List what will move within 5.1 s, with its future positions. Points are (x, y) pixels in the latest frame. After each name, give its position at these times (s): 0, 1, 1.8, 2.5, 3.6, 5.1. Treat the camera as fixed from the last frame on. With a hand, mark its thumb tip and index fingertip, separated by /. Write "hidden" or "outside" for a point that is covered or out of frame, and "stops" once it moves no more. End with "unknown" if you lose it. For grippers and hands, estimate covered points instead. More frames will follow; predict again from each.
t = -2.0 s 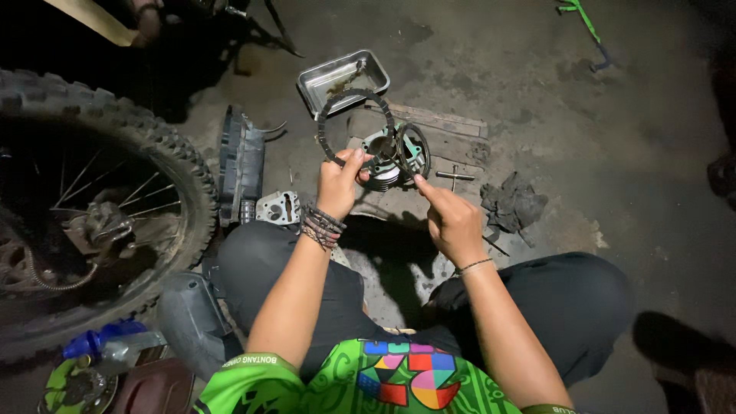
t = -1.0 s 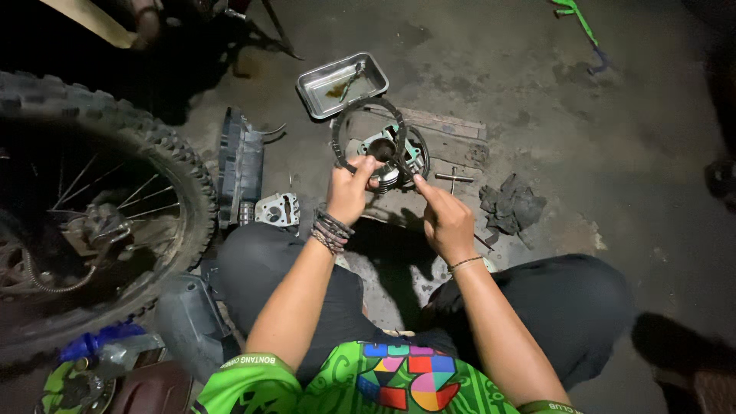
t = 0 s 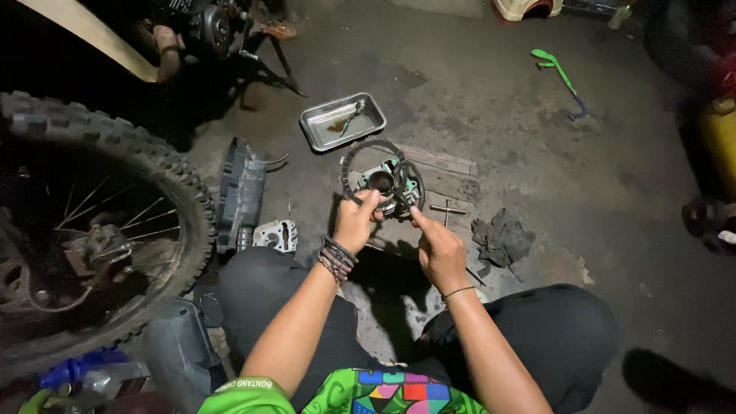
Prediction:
black clutch friction plate ring: (374, 175) (349, 161) (357, 164) (378, 174) (383, 177) (369, 172)
left hand: (376, 193)/(384, 198) (352, 180)/(363, 187) (360, 183)/(370, 190) (379, 194)/(385, 201) (385, 194)/(392, 201) (371, 188)/(379, 195)

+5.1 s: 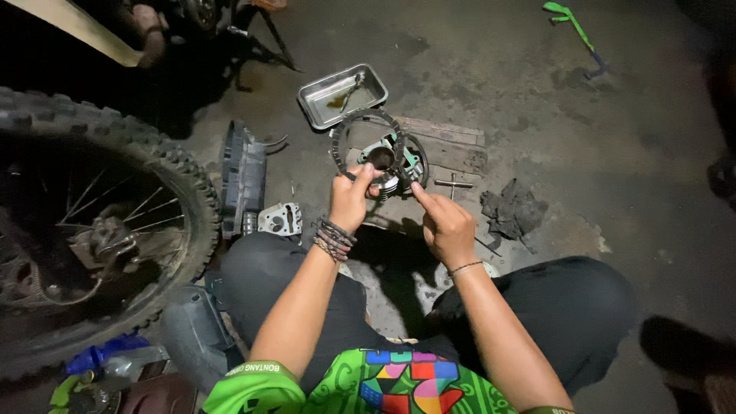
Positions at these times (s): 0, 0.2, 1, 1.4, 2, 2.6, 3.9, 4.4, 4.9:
black clutch friction plate ring: (368, 147) (365, 142) (354, 141) (356, 141) (372, 150) (368, 148) (376, 152) (375, 150) (351, 139)
thin orange hacksaw blade: (409, 181) (414, 181) (415, 184) (435, 172) (418, 178) (427, 175) (410, 182) (411, 180) (424, 179)
left hand: (370, 164)/(380, 171) (369, 162)/(379, 171) (360, 159)/(369, 166) (359, 160)/(370, 167) (374, 166)/(384, 176) (370, 163)/(379, 173) (379, 169)/(385, 178) (376, 167)/(385, 175) (355, 156)/(367, 164)
right hand: (433, 209)/(413, 187) (437, 208)/(418, 188) (439, 210)/(420, 190) (447, 205)/(438, 175) (435, 206)/(420, 182) (443, 203)/(430, 178) (429, 216)/(412, 185) (431, 214)/(412, 186) (444, 211)/(428, 182)

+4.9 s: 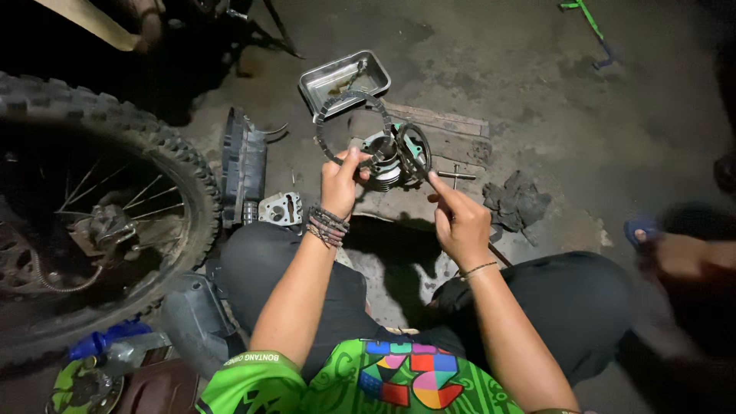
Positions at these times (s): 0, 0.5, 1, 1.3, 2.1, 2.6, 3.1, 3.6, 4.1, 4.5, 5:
black clutch friction plate ring: (353, 130) (363, 134) (371, 138) (376, 139) (362, 134) (376, 141) (346, 127) (352, 130) (356, 131) (370, 138) (350, 132)
thin orange hacksaw blade: (427, 173) (415, 175) (413, 174) (414, 172) (415, 176) (414, 174) (421, 177) (410, 179) stops
left hand: (356, 148)/(369, 156) (365, 154)/(375, 162) (371, 156)/(382, 165) (375, 158)/(385, 167) (364, 152)/(374, 160) (376, 158)/(386, 166) (349, 146)/(362, 154) (358, 148)/(371, 154) (360, 149)/(371, 155) (374, 156)/(384, 164) (356, 149)/(368, 155)
right hand: (446, 204)/(430, 175) (436, 208)/(419, 181) (435, 207)/(416, 180) (437, 204)/(417, 180) (438, 207)/(419, 183) (435, 206)/(417, 181) (444, 207)/(426, 185) (434, 210)/(414, 186) stops

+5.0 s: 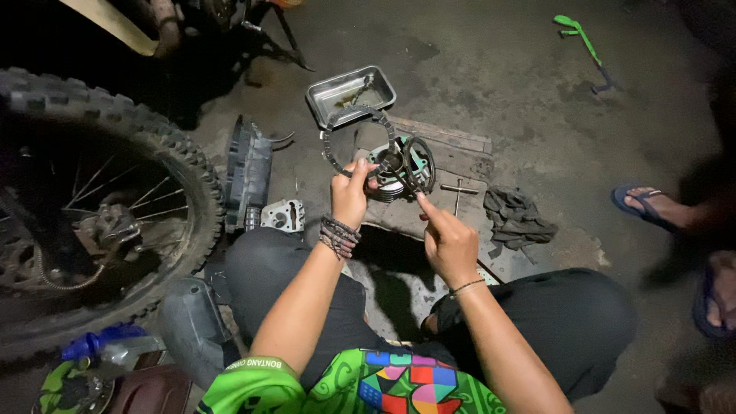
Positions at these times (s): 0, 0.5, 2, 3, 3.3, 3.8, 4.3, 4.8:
black clutch friction plate ring: (358, 144) (362, 144) (377, 153) (403, 167) (420, 186) (424, 185) (422, 180) (390, 161)
thin orange hacksaw blade: (414, 192) (414, 192) (412, 188) (466, 179) (461, 183) (465, 183) (458, 181) (419, 186)
left hand: (363, 160)/(374, 167) (365, 160)/(376, 166) (380, 168)/(375, 148) (398, 180)/(407, 163) (411, 197)/(422, 188) (425, 216)/(425, 212) (418, 208)/(421, 208) (396, 186)/(398, 187)
right hand: (434, 224)/(416, 197) (437, 223)/(417, 198) (430, 220)/(414, 193) (457, 199)/(473, 172) (450, 203)/(471, 176) (453, 204)/(475, 177) (450, 204)/(470, 177) (431, 224)/(423, 191)

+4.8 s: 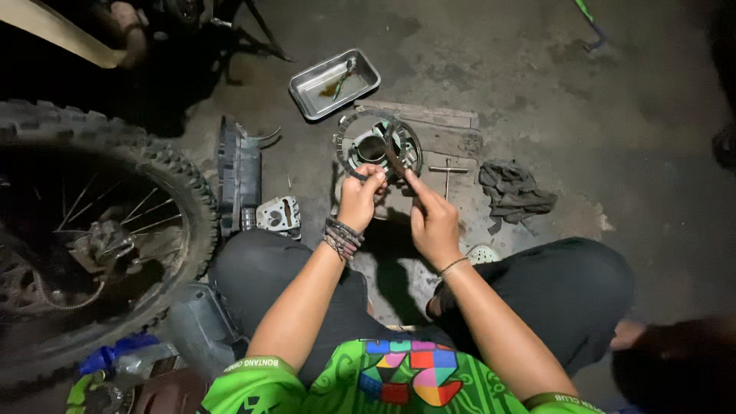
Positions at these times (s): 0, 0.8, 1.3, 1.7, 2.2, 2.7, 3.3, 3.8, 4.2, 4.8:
black clutch friction plate ring: (373, 147) (372, 146) (347, 138) (342, 136) (342, 135) (365, 144) (370, 145) (354, 138) (361, 140) (370, 146)
left hand: (382, 173)/(384, 173) (383, 174)/(384, 174) (364, 164)/(366, 164) (360, 161)/(361, 162) (359, 161)/(362, 161) (379, 175)/(382, 175) (383, 174)/(387, 174) (371, 166)/(373, 167) (378, 170)/(380, 172) (383, 175)/(385, 178)
right hand: (419, 209)/(407, 176) (414, 208)/(398, 176) (414, 211)/(394, 185) (415, 208)/(396, 181) (414, 212)/(393, 186) (415, 210)/(395, 182) stops

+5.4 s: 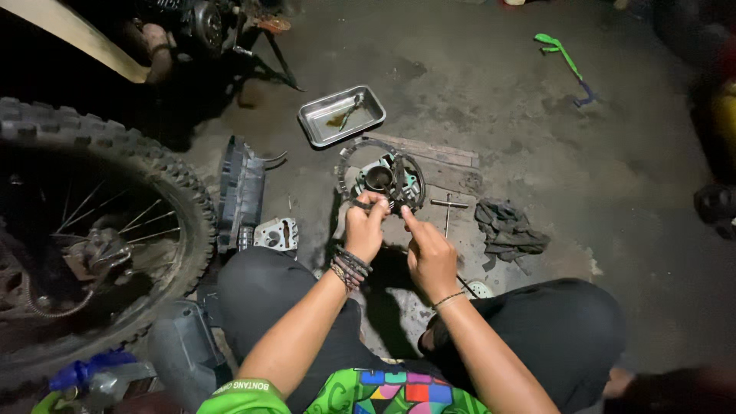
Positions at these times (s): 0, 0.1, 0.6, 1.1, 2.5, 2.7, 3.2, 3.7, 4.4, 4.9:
black clutch friction plate ring: (371, 174) (380, 182) (367, 171) (368, 175) (360, 165) (376, 174) (372, 175) (364, 168) (354, 158) (359, 162)
left hand: (384, 202)/(387, 203) (389, 211)/(392, 211) (378, 199)/(380, 201) (382, 203)/(385, 207) (373, 194)/(376, 195) (384, 204)/(388, 207) (385, 203)/(388, 205) (376, 197)/(379, 200) (367, 189)/(370, 188) (372, 192)/(375, 191)

